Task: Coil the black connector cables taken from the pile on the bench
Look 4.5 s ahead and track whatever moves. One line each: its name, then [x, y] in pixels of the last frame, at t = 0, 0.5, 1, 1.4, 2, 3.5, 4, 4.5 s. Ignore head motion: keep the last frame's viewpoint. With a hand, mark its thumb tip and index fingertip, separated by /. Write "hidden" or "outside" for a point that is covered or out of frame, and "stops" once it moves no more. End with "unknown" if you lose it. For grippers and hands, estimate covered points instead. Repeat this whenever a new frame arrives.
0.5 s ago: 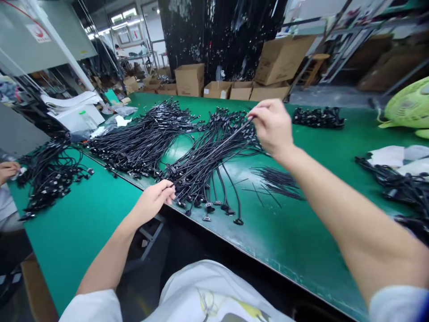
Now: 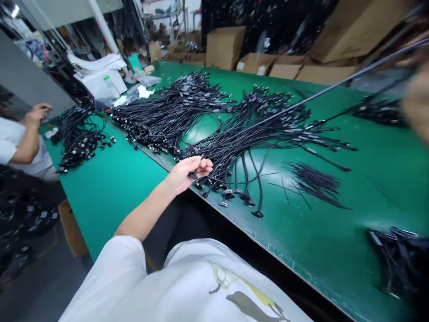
black connector cable: [308, 99] [261, 188] [256, 155] [277, 203] [276, 207] [285, 233] [289, 240] [293, 242]
left hand: [206, 159]/[203, 167] [239, 179]/[236, 184] [214, 161]/[228, 165] [275, 220]/[275, 226] [266, 201]/[259, 215] [288, 264]/[278, 261] [300, 245]/[290, 254] [292, 239]/[280, 253]

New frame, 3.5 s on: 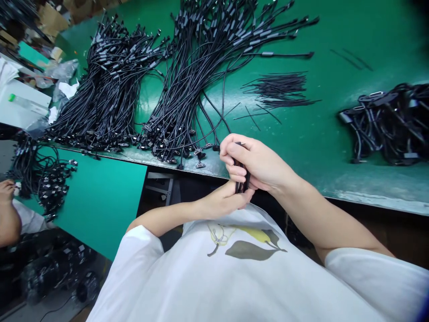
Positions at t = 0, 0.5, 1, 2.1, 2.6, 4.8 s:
black connector cable: [241, 174] [244, 180] [253, 176] [263, 165] [250, 174] [241, 140]
left hand: [256, 197]/[249, 199] [253, 180]/[255, 188] [254, 173]/[251, 189] [258, 172]/[252, 179] [244, 175]/[240, 187] [243, 147]/[243, 130]
right hand: [224, 145]/[227, 153] [245, 138]/[243, 152] [246, 136]/[242, 146] [272, 122]/[254, 134] [312, 102]/[309, 97] [257, 141]/[246, 148]

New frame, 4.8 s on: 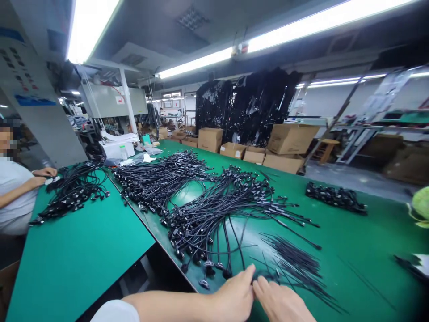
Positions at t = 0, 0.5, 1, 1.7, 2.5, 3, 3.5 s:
black connector cable: [255, 283] [263, 273] [254, 265] [241, 267] [262, 320] outside outside
black twist tie: hidden hidden hidden [246, 285] outside outside outside
left hand: [255, 292]/[258, 274] [261, 289]/outside [262, 292]/outside [247, 277]/[245, 281] outside outside outside
right hand: [270, 296]/[258, 297] [260, 269]/[261, 283] [260, 275]/[260, 293] [253, 307]/outside [275, 314]/[265, 280] [280, 319]/[275, 314] outside/[282, 298]

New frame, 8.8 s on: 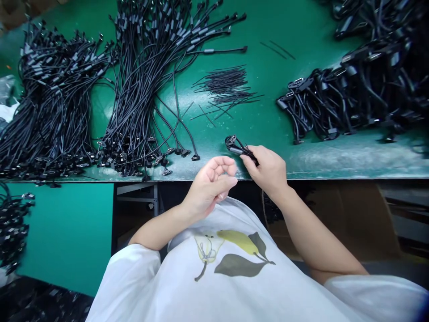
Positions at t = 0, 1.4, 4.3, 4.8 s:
black connector cable: hidden hidden [192, 166] [172, 123]
left hand: [244, 179]/[233, 164] [231, 180]/[229, 177] [149, 147]/[157, 152] [119, 150]/[132, 149]

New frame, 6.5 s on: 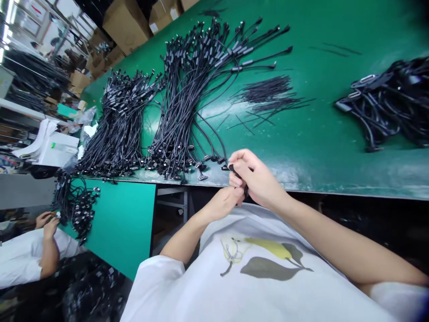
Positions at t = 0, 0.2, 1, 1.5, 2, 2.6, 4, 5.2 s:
black connector cable: [241, 182] [242, 181] [259, 190] [251, 186] [235, 165] [253, 159] [248, 172] [239, 169]
black twist tie: hidden hidden hidden hidden [264, 113] [259, 125] hidden hidden
left hand: [242, 188]/[240, 204] [247, 189]/[246, 198] [256, 193]/[252, 205] [253, 189]/[247, 199] [232, 170]/[235, 181] [248, 164]/[257, 165] [243, 182]/[238, 160] [241, 177]/[244, 160]
right hand: [232, 161]/[233, 163] [233, 153]/[226, 161] [254, 198]/[243, 190] [255, 190]/[263, 193] [274, 108]/[271, 111] [267, 128]/[269, 128] [231, 181]/[236, 180] unknown

